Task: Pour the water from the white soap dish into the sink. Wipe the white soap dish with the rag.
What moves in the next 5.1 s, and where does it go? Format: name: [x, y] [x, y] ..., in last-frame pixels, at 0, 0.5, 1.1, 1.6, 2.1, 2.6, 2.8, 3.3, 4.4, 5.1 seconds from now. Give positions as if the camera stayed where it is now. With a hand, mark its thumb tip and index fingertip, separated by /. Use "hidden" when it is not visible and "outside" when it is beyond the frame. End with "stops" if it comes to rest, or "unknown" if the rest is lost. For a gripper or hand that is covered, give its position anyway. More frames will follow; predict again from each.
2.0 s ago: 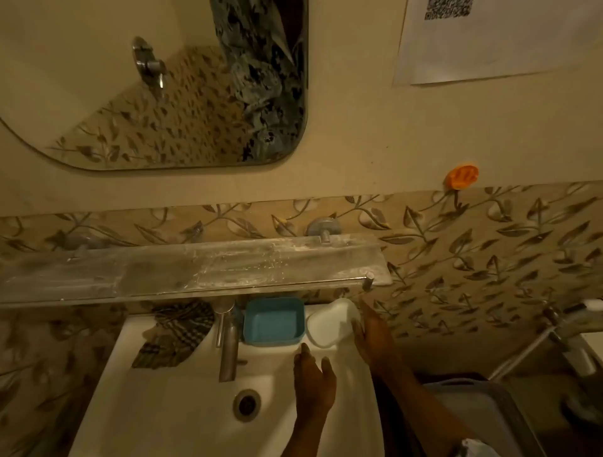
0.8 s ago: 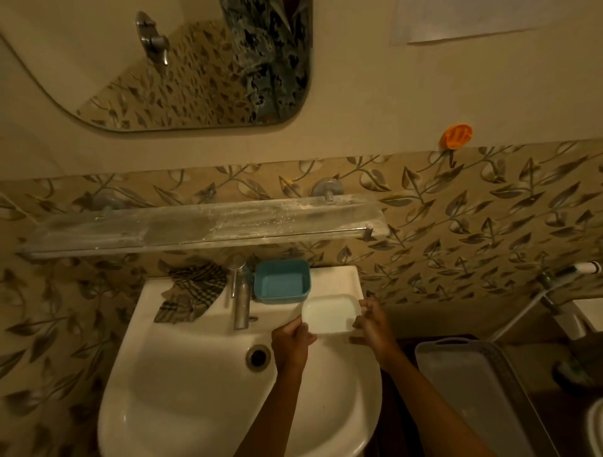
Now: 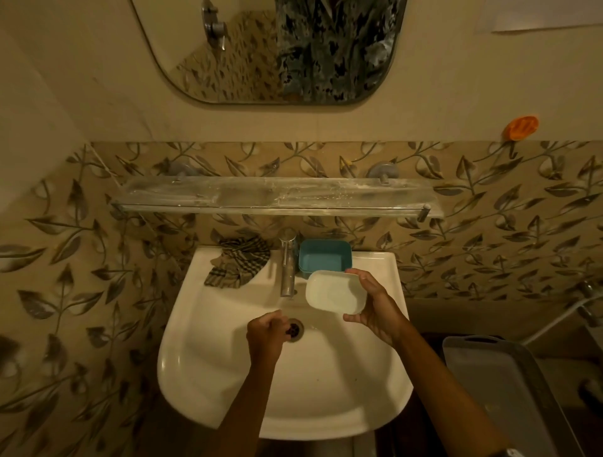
white soap dish: [336, 292] [339, 278] [338, 261] [334, 254] [322, 252] [316, 274] [315, 294] [326, 303] [350, 311] [335, 354]
checkered rag: [238, 261] [238, 261] [238, 261] [238, 261] [238, 261] [238, 261] [238, 261] [238, 261] [246, 285] [309, 320]
left hand: [280, 318]/[283, 316] [254, 335]/[255, 331] [247, 338]/[248, 333] [246, 339]/[248, 333] [249, 339]/[250, 334] [254, 339]/[254, 335] [250, 340]/[252, 335] [253, 324]/[254, 320] [244, 273]/[228, 282] [321, 335]/[319, 323]
right hand: [359, 277]/[345, 275] [357, 265]/[344, 258] [358, 249]/[343, 241] [352, 245]/[336, 235] [338, 250]/[321, 238] [324, 282]/[312, 272] [322, 303]/[311, 294] [329, 306]/[322, 286] [370, 308]/[344, 305] [334, 334]/[318, 323]

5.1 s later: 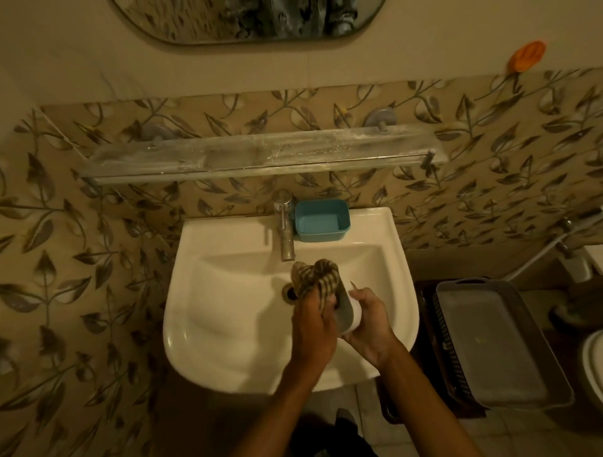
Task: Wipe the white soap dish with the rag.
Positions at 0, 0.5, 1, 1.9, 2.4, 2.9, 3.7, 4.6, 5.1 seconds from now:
white soap dish: [346, 309] [354, 300] [358, 306] [380, 266] [382, 282] [383, 292] [377, 286] [368, 271] [372, 266]
checkered rag: [316, 280] [338, 300] [342, 276] [364, 267] [363, 260] [359, 283] [362, 308] [371, 312] [374, 316]
left hand: [330, 292]/[326, 282] [344, 331]/[358, 302] [346, 310]/[359, 280] [380, 287]/[394, 259] [352, 309]/[374, 269] [343, 286]/[368, 258] [361, 307]/[377, 295] [359, 323]/[382, 309] [371, 308]/[383, 297]
right hand: [343, 290]/[325, 282] [362, 284]/[334, 295] [366, 281]/[351, 280] [394, 254]/[366, 259] [391, 258]/[375, 261] [380, 263]/[372, 272] [382, 263]/[369, 266] [380, 259]/[367, 252] [382, 264]/[370, 255]

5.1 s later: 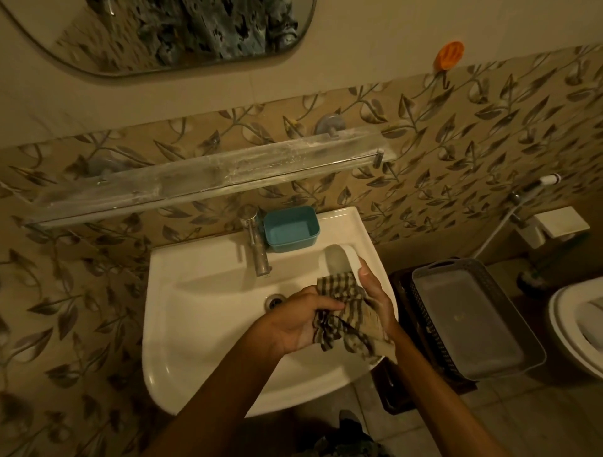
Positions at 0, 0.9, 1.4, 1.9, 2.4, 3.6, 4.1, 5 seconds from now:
white soap dish: [343, 268] [339, 298] [340, 287] [342, 299] [348, 293] [319, 263] [319, 277] [316, 263]
checkered rag: [350, 318] [314, 291] [335, 333] [332, 303] [330, 292] [321, 297] [299, 271] [315, 274]
left hand: [347, 309]/[357, 297] [298, 304]/[328, 276] [328, 337]/[351, 313] [335, 319]/[345, 287] [329, 309]/[336, 271] [322, 302]/[337, 287] [289, 262]/[288, 241] [317, 284]/[318, 257]
right hand: [351, 265]/[341, 257] [343, 273]/[329, 270] [347, 269]/[331, 270] [347, 281]/[332, 284] [353, 274]/[336, 275] [333, 248]/[318, 249] [326, 255]/[305, 256] [326, 247]/[304, 254]

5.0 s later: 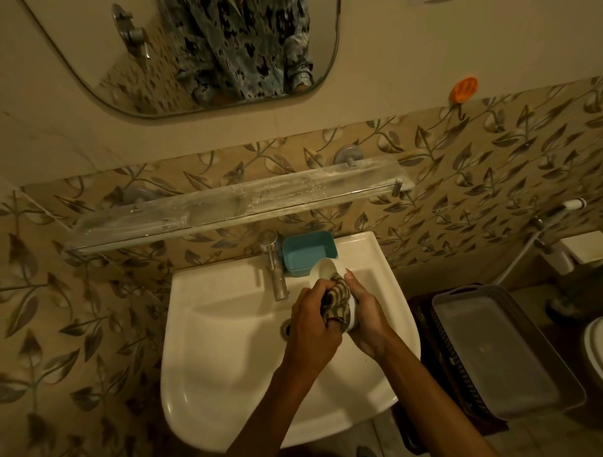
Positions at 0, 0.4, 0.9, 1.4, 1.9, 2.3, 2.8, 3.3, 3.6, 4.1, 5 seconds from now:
white soap dish: [336, 290] [348, 303] [359, 291] [353, 291] [349, 328] [350, 296] [338, 293] [341, 320] [334, 310] [335, 336] [345, 303]
checkered rag: [335, 302] [334, 294] [300, 320] [340, 325] [320, 283] [340, 327] [320, 306] [304, 302] [298, 307] [300, 310] [309, 312]
left hand: [338, 312]/[339, 285] [335, 301]/[332, 283] [285, 310]/[289, 294] [343, 327]/[331, 306] [323, 281]/[312, 270] [342, 330]/[338, 316] [325, 307]/[321, 300] [308, 288]/[306, 286] [302, 296]/[294, 288] [309, 292]/[306, 293] [315, 298]/[315, 295]
right hand: [346, 274]/[324, 281] [353, 278]/[336, 277] [357, 275]/[349, 272] [351, 278]/[352, 270] [343, 293]/[340, 276] [356, 282]/[358, 272] [339, 278]/[346, 264] [331, 292]/[324, 278] [346, 289]/[337, 290] [324, 305]/[321, 305] [336, 276]/[336, 277]

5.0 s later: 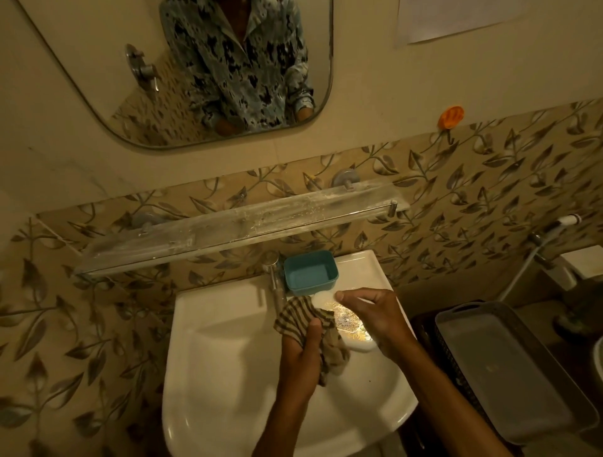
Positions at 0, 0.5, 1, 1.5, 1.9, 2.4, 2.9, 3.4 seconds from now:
white soap dish: [346, 321] [334, 316] [334, 368] [345, 335] [343, 326] [339, 349] [342, 373] [349, 358]
checkered rag: [310, 331] [300, 336] [294, 340] [318, 352] [312, 335] [300, 335] [302, 356] [309, 355]
left hand: [316, 317]/[315, 314] [302, 320]/[297, 311] [304, 332]/[311, 330] [325, 335]/[320, 331] [321, 325]/[320, 322] [309, 319]/[307, 312] [309, 339]/[315, 339] [317, 341]/[320, 338]
right hand: [336, 295]/[336, 296] [353, 290]/[343, 286] [315, 335]/[311, 325] [334, 303]/[331, 295] [334, 293]/[335, 285] [317, 310]/[317, 307] [324, 325]/[338, 363] [332, 318]/[339, 348]

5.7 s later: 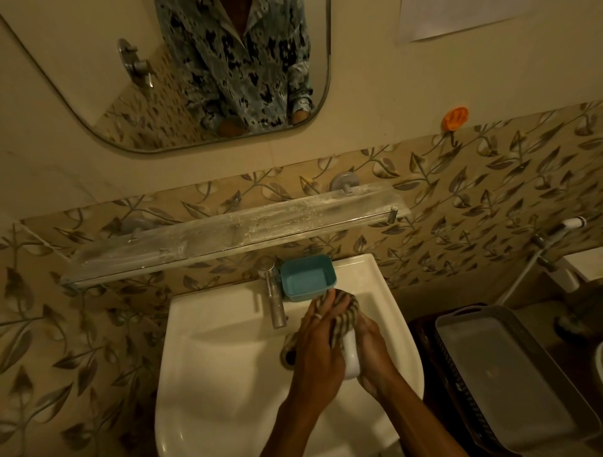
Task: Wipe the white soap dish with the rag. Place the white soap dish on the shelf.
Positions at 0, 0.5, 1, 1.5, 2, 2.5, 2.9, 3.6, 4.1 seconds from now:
white soap dish: [348, 344] [342, 335] [341, 353] [340, 342] [328, 358] [320, 349] [256, 330] [215, 247] [208, 227]
checkered rag: [336, 317] [328, 358] [317, 326] [289, 394] [218, 285] [221, 296] stops
left hand: [339, 326]/[336, 291] [333, 375]/[321, 335] [332, 327]/[307, 301] [284, 393]/[299, 383] [225, 305]/[230, 279] [253, 319]/[249, 292] [259, 321]/[263, 299] [203, 265]/[185, 246] [194, 244]/[182, 230]
right hand: [350, 324]/[333, 318] [354, 307]/[339, 308] [342, 319]/[327, 318] [360, 316]/[345, 312] [343, 329]/[334, 324] [332, 323]/[320, 328] [254, 330]/[255, 341] [239, 268]/[252, 222] [226, 238]/[235, 199]

